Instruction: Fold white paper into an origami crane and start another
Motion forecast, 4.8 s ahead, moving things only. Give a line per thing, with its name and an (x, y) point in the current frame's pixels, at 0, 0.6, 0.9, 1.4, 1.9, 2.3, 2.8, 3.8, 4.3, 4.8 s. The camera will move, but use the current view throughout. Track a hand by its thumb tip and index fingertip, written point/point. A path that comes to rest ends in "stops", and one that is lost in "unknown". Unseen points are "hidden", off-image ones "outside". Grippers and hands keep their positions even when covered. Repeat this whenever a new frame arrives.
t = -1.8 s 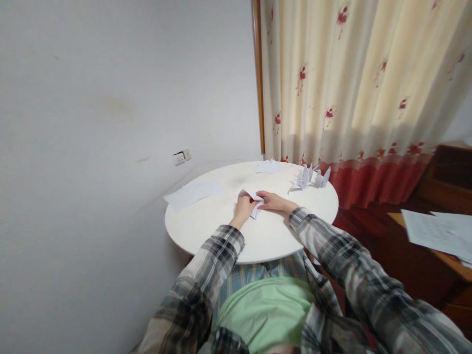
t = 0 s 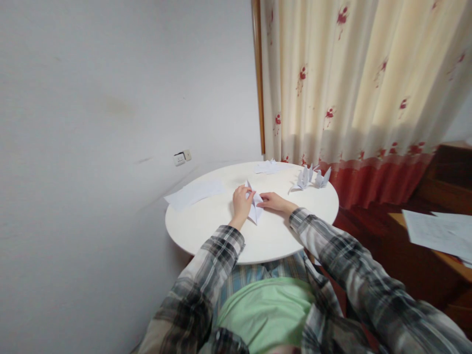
left hand: (254, 192)/(253, 193) (256, 192)/(255, 189) (254, 189)/(255, 194) (252, 188)/(253, 192) (254, 189)/(255, 192) (255, 190)/(256, 194) (254, 188)/(258, 192) (260, 201)/(257, 201) (256, 193)/(255, 201) (253, 189)/(255, 192)

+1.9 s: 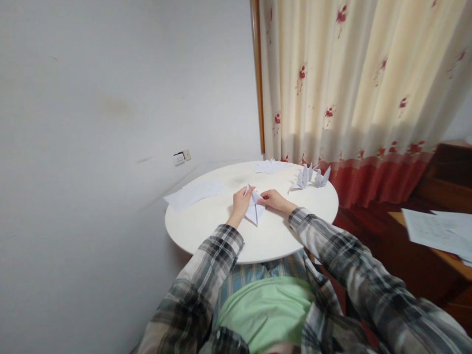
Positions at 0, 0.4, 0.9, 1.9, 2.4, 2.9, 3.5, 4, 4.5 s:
partly folded white origami paper: (254, 206) (255, 205) (255, 206) (255, 206) (254, 204) (254, 205) (255, 205) (256, 201) (255, 192)
left hand: (253, 188)/(254, 191) (254, 189)/(255, 193) (253, 187)/(257, 191) (260, 200)/(256, 200) (256, 192)/(254, 200) (252, 188)/(255, 191) (259, 196)/(258, 193) (253, 190)/(252, 185) (259, 204)/(264, 203)
right hand: (258, 202)/(264, 205) (259, 202)/(265, 204) (258, 203)/(264, 204) (259, 205)/(261, 205) (258, 198)/(261, 204) (257, 199)/(262, 205) (262, 201)/(262, 201) (264, 200)/(263, 199) (265, 194)/(264, 198)

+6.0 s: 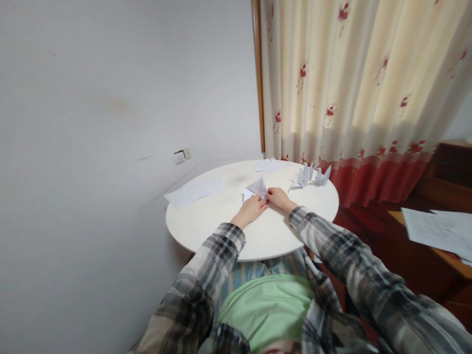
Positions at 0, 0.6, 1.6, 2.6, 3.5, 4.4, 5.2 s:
partly folded white origami paper: (257, 192) (258, 191) (256, 194) (255, 202) (257, 201) (255, 200) (255, 196)
left hand: (268, 206)/(267, 206) (269, 208)/(268, 200) (251, 196)/(245, 188) (250, 199)/(249, 199) (252, 198)/(250, 199) (255, 199)/(249, 197) (249, 200)/(249, 201)
right hand: (268, 195)/(268, 197) (271, 193)/(270, 195) (264, 195)/(265, 197) (260, 198)/(261, 199) (259, 195)/(259, 194) (260, 193)/(260, 195) (260, 193)/(262, 185)

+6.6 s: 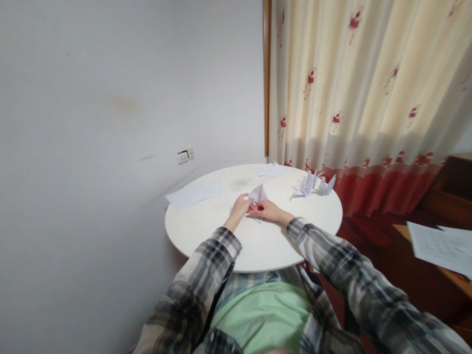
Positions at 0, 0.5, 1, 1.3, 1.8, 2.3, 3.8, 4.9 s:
partly folded white origami paper: (257, 199) (258, 199) (258, 198) (264, 195) (264, 195) (264, 194) (266, 194) (262, 197)
left hand: (253, 199)/(250, 194) (249, 193)/(250, 193) (247, 198)/(246, 192) (260, 206)/(258, 201) (257, 212)/(256, 214) (255, 214)/(255, 214) (259, 209)/(263, 205) (262, 216)/(257, 209)
right hand: (249, 213)/(256, 214) (255, 208)/(258, 213) (256, 208)/(258, 209) (261, 203)/(262, 206) stops

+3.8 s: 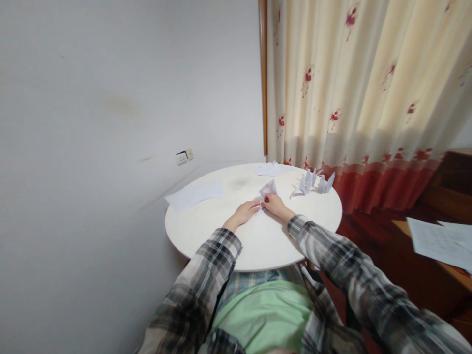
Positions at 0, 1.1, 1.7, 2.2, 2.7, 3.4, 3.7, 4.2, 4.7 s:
left hand: (259, 208)/(263, 205) (263, 215)/(257, 209) (263, 217)/(257, 209) (264, 219)/(257, 209) (258, 208)/(254, 208) (262, 214)/(254, 206) (255, 205)/(252, 204) (258, 208)/(259, 202) (259, 210)/(258, 202)

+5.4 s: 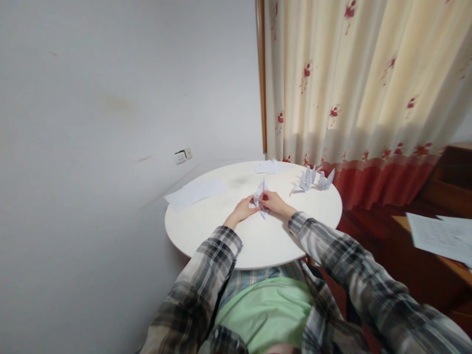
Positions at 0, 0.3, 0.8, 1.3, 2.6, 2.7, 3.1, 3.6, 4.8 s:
right hand: (260, 202)/(260, 202) (261, 203)/(263, 204) (262, 204)/(263, 205) (260, 202)/(261, 203) (260, 204)/(262, 204) (260, 204)/(262, 204) (265, 195)/(262, 196) (258, 194)/(262, 197) (261, 189)/(263, 195)

